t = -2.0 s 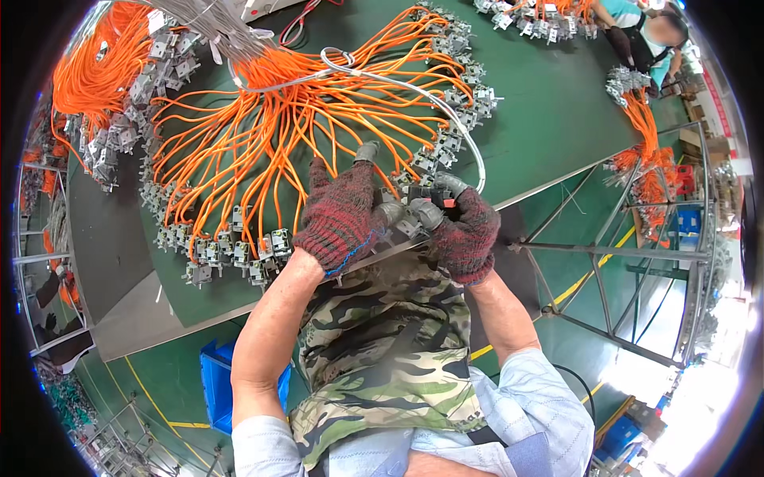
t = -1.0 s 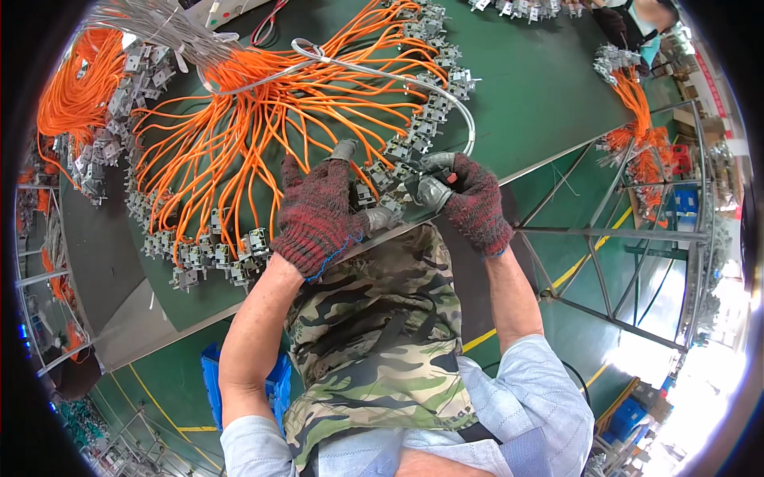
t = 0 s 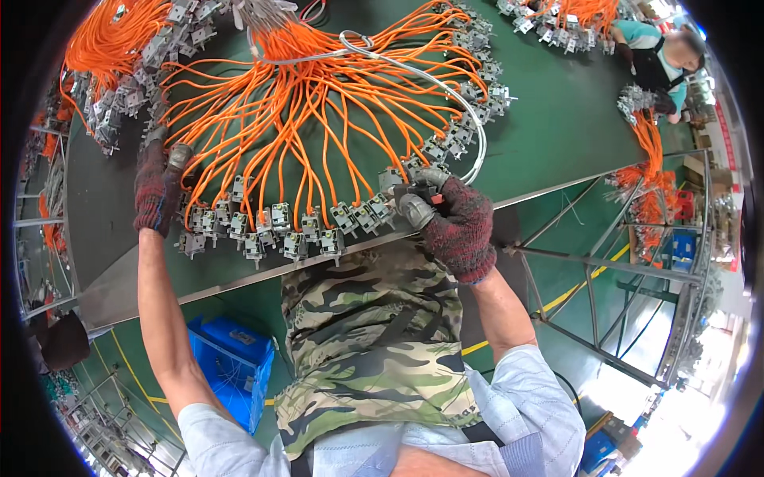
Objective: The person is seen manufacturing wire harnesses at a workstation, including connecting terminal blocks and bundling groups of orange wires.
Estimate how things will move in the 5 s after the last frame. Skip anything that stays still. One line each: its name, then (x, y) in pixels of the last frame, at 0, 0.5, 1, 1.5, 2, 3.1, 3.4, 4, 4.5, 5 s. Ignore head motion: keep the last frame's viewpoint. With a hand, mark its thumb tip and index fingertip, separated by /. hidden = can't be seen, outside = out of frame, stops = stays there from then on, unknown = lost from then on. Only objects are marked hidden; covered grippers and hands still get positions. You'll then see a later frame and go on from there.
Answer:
fanned bundle of orange wires with metal terminal blocks: (313, 105) (316, 103) (316, 101) (316, 106) (309, 104) (311, 110) (343, 81) (375, 74) (366, 75) (366, 74)
black test clip with white cable: (420, 194) (420, 205) (409, 212) (393, 216) (388, 257) (409, 231) (473, 151) (533, 126) (525, 124) (524, 123)
left hand: (181, 145)/(161, 125) (176, 130)/(159, 111) (172, 119)/(155, 99) (196, 116)/(183, 103) (207, 110)/(198, 100) (262, 84)/(248, 91) (295, 66)/(280, 74) (235, 118)/(228, 98) (213, 133)/(210, 113) (219, 133)/(215, 118)
right hand: (408, 203)/(414, 175) (410, 212)/(414, 188) (400, 221)/(403, 197) (382, 226)/(384, 199) (383, 276)/(375, 253) (407, 251)/(420, 231) (480, 172)/(491, 163) (530, 125)/(527, 116) (525, 127)/(521, 118) (519, 127)/(516, 119)

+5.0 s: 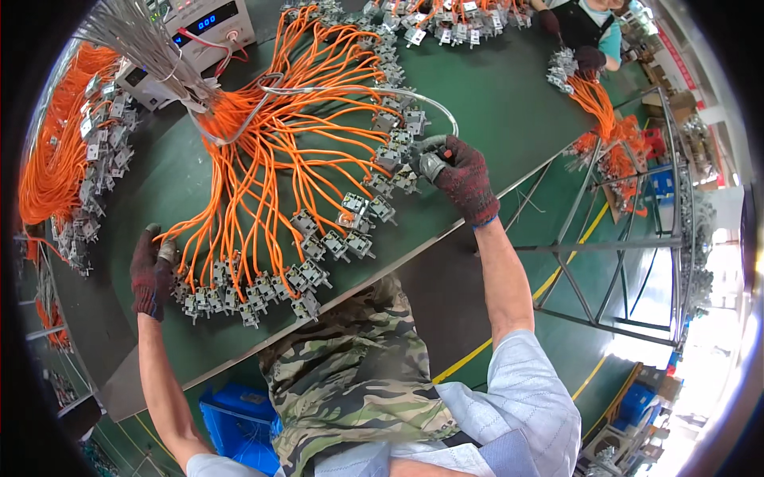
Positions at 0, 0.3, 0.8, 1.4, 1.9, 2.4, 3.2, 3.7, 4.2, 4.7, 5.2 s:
black test clip with white cable: (430, 154) (432, 148) (431, 142) (431, 147) (431, 149) (415, 161) (415, 181) (382, 159) (398, 179) (402, 219) (403, 226)
right hand: (424, 161)/(421, 151) (426, 154)/(422, 146) (422, 152)/(422, 143) (426, 151)/(422, 145) (425, 155)/(422, 148) (408, 165)/(408, 152) (408, 184)/(408, 171) (375, 168)/(374, 154) (388, 187)/(386, 171) (398, 225)/(401, 209) (399, 234)/(398, 216)

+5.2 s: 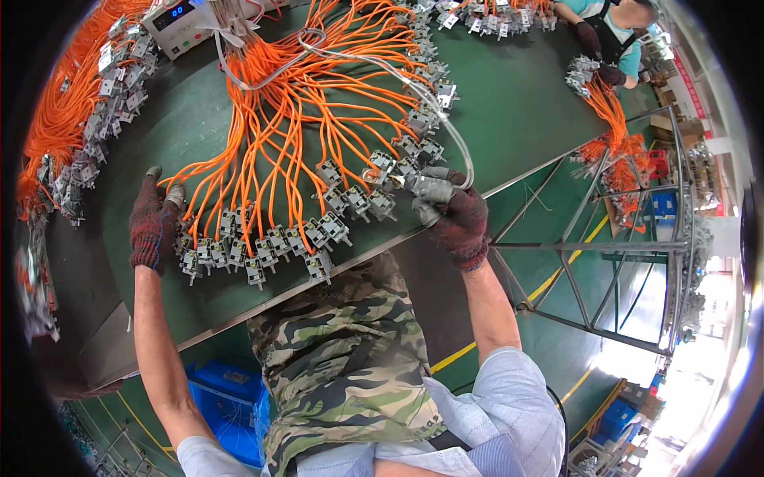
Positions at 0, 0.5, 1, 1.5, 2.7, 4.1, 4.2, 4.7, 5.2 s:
fanned bundle of orange wires with metal terminal blocks: (286, 105) (286, 104) (287, 104) (305, 117) (297, 99) stops
black test clip with white cable: (425, 194) (429, 188) (429, 191) (439, 186) (423, 177) (376, 164) (371, 166) stops
right hand: (420, 202)/(421, 184) (423, 201)/(430, 180) (421, 202)/(424, 184) (429, 189)/(427, 172) (414, 184)/(412, 168) (370, 170)/(370, 153) (365, 173)/(365, 155) (365, 172)/(361, 154) (363, 176)/(353, 158)

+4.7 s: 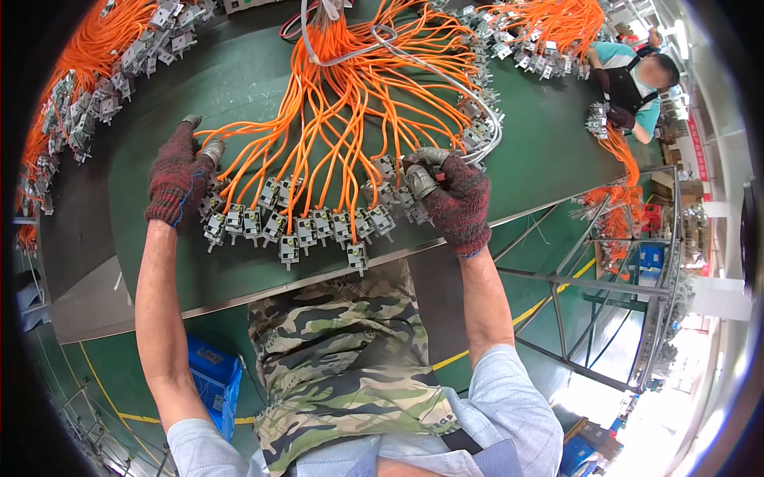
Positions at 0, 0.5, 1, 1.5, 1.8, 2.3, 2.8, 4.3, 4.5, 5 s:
fanned bundle of orange wires with metal terminal blocks: (353, 91) (352, 91) (350, 93) (350, 94) (351, 92) (353, 94) (355, 96) (356, 98) (353, 106) (354, 107)
black test clip with white cable: (421, 169) (419, 169) (436, 190) (428, 190) (435, 197) (417, 207) (401, 209) (396, 238) (386, 267) (389, 268)
right hand: (416, 175)/(416, 157) (413, 177)/(410, 159) (431, 192)/(432, 176) (419, 190)/(419, 179) (429, 197)/(427, 185) (414, 208)/(414, 197) (397, 208)/(395, 197) (378, 240)/(387, 222) (367, 282)/(383, 255) (373, 281)/(386, 260)

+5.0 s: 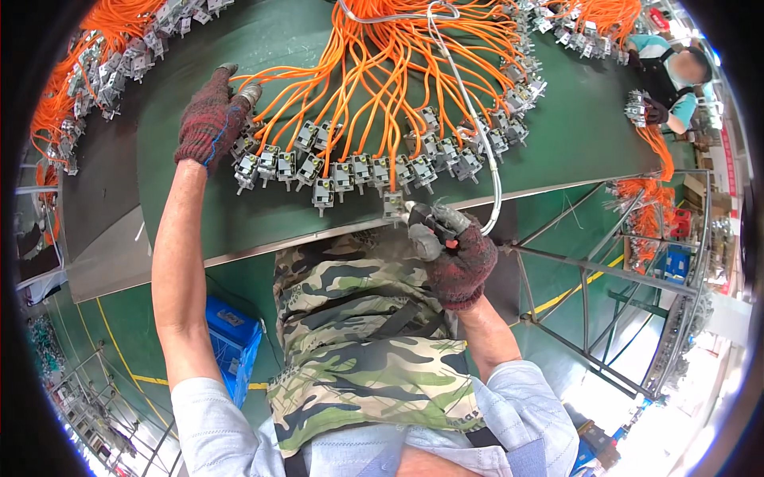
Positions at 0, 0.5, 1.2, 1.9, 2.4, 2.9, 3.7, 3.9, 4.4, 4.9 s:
fanned bundle of orange wires with metal terminal blocks: (396, 64) (396, 65) (400, 59) (395, 58) (411, 61) (446, 63) hidden hidden hidden hidden
black test clip with white cable: (427, 222) (425, 221) (402, 176) (414, 171) (475, 142) (520, 173) (510, 194) (507, 196) (493, 191) (498, 185)
left hand: (256, 88)/(229, 71) (256, 88)/(230, 72) (260, 90)/(233, 69) (243, 110)/(222, 70) (306, 211)/(268, 123) (376, 210)/(334, 139) unknown
right hand: (410, 235)/(425, 213) (405, 237)/(422, 210) (386, 185)/(405, 160) (402, 179)/(411, 157) (467, 140)/(470, 128) (518, 171)/(517, 155) (506, 193)/(509, 179) (500, 196)/(503, 183) (482, 190)/(493, 177) (489, 180)/(498, 168)

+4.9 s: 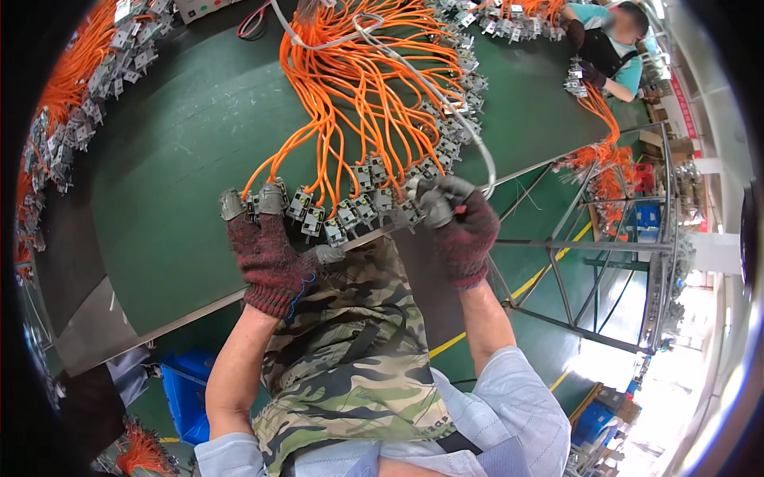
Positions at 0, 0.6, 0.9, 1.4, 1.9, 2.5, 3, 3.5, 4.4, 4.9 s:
fanned bundle of orange wires with metal terminal blocks: hidden (357, 80) (357, 80) (353, 80) (359, 81) (368, 73) (374, 80) stops
black test clip with white cable: (436, 198) (421, 175) (421, 179) (406, 185) (410, 199) (436, 194) (429, 197) (417, 186) (406, 214) (389, 227)
right hand: (426, 195)/(434, 181) (413, 178)/(419, 161) (411, 182)/(420, 164) (392, 190)/(402, 171) (402, 207)/(405, 191) (425, 195)/(419, 183) (423, 197)/(426, 184) (409, 191)/(411, 174) (393, 219)/(401, 197) (373, 238)/(388, 208)

